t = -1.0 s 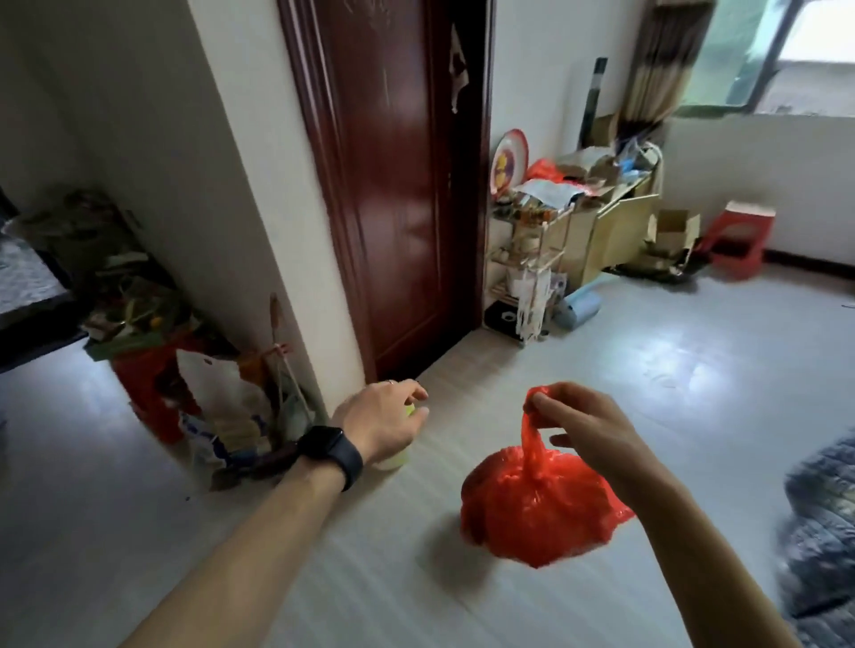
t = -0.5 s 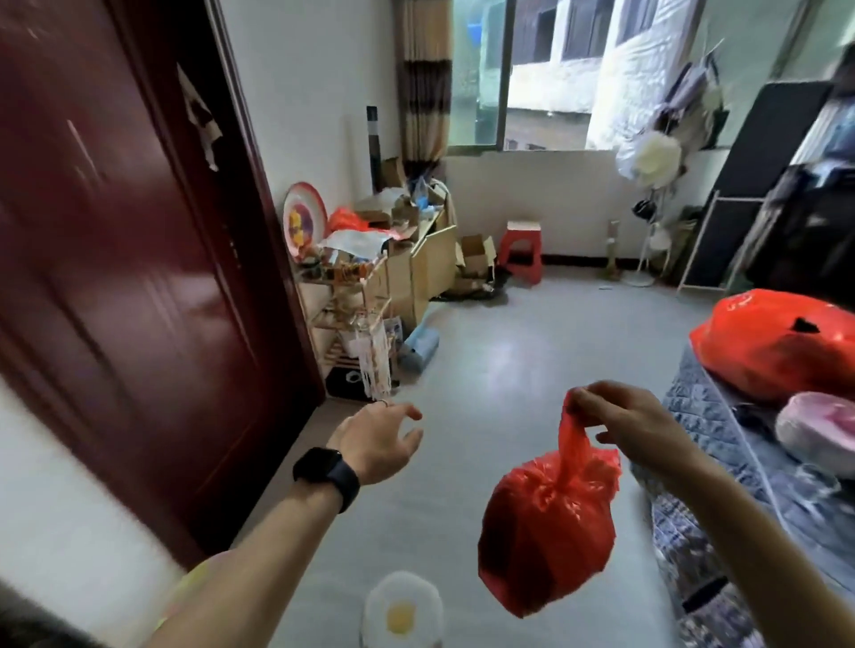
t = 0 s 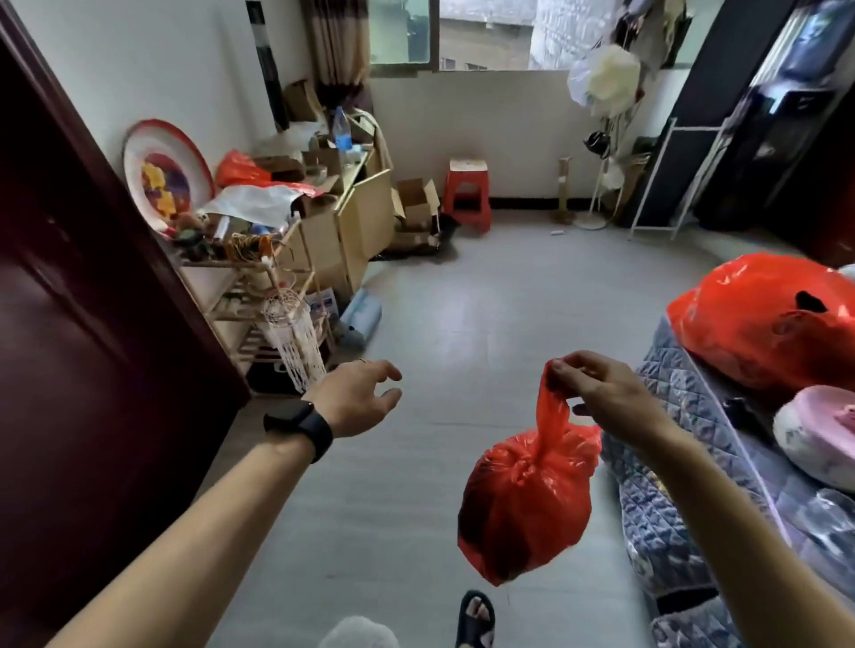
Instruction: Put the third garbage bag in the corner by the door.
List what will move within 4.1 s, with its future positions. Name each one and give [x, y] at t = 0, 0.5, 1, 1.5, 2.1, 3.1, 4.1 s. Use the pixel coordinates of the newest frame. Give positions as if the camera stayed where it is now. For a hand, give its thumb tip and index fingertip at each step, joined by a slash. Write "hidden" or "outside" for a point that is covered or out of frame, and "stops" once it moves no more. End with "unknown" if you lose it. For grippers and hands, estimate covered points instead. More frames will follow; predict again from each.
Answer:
tied red garbage bag: [526, 500] [491, 284] [512, 224] [582, 190] [656, 160] [816, 137] outside
left hand: [400, 389]/[400, 374] [419, 273]/[415, 272] [464, 209]/[464, 209] [548, 174]/[549, 176] [643, 143]/[646, 145] [797, 130]/[799, 135] outside
right hand: [553, 361]/[546, 375] [509, 244]/[504, 254] [536, 190]/[532, 195] [599, 169]/[594, 178] [684, 140]/[679, 150] [847, 125]/[840, 129] outside

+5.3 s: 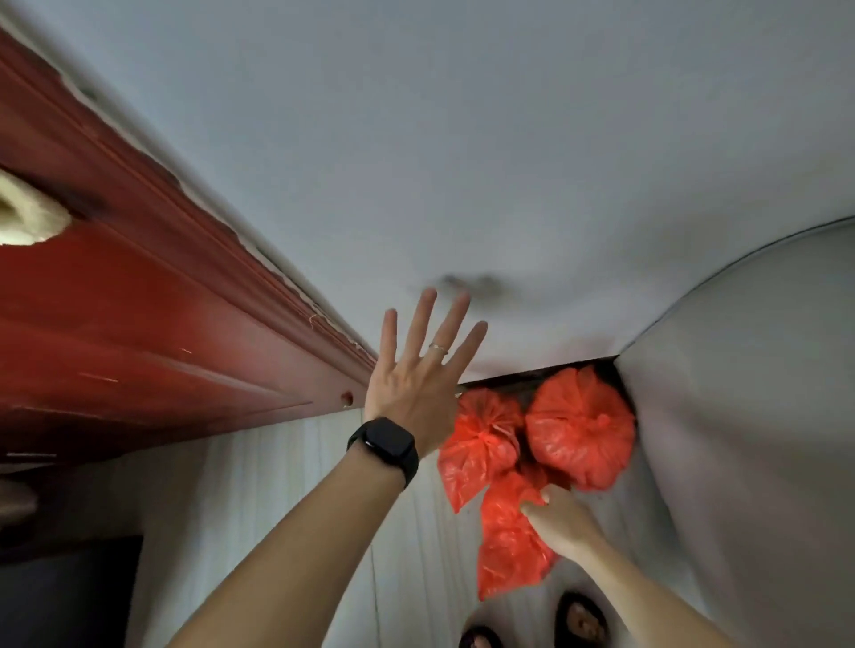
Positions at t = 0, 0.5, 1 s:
left hand: [442, 379]/[482, 315] [428, 343]/[463, 290] [446, 343]/[463, 288]
right hand: [524, 500]/[529, 510] [539, 459]/[537, 476] [537, 503]/[541, 515]

